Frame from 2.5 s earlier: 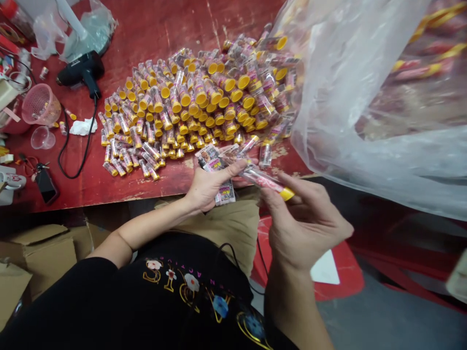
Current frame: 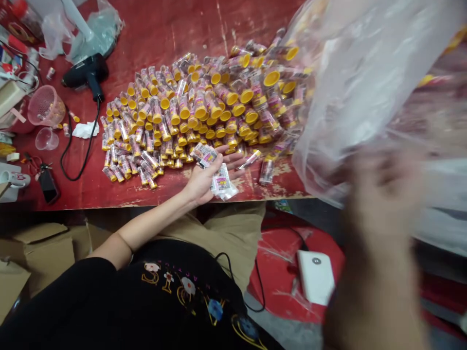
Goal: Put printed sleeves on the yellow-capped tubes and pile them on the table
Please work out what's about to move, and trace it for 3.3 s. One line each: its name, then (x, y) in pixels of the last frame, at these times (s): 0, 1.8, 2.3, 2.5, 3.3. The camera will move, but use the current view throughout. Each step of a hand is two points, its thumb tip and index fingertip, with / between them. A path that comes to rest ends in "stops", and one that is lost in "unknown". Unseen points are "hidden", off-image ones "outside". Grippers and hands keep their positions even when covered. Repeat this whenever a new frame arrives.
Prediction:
yellow-capped tube: hidden (259, 206) (258, 207) (253, 203) (236, 202)
stack of printed sleeves: (215, 171) hidden (204, 193) (204, 192) (212, 196)
single printed sleeve: hidden (227, 186) (223, 192) (218, 189) (233, 195)
right hand: (292, 167)/(298, 178) (234, 193)/(241, 201) (236, 195)/(242, 201) (240, 208)/(242, 187) (233, 219)/(244, 202)

